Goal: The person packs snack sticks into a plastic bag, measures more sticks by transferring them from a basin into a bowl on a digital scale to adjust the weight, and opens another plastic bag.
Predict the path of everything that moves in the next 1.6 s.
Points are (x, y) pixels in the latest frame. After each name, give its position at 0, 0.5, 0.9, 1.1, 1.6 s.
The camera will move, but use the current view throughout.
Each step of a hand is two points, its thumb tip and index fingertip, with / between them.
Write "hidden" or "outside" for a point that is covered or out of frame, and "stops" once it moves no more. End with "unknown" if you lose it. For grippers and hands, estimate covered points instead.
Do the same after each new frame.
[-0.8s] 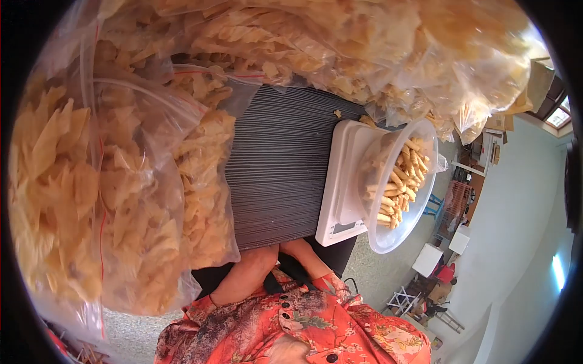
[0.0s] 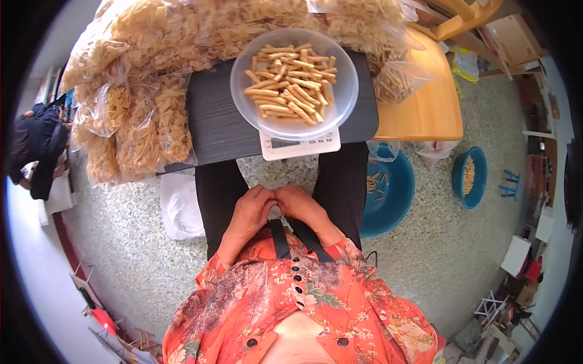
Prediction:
small clear plastic bag: (274, 209) (293, 215) (301, 212) (303, 212) (312, 218)
left hand: (274, 204)/(272, 198) (289, 206)/(288, 209) (293, 205)/(289, 210) (297, 208)/(294, 211) (300, 212)/(297, 212)
right hand: (277, 201)/(275, 200) (294, 208)/(296, 206) (306, 205)/(309, 203) (309, 205)/(310, 203) (315, 207)/(316, 204)

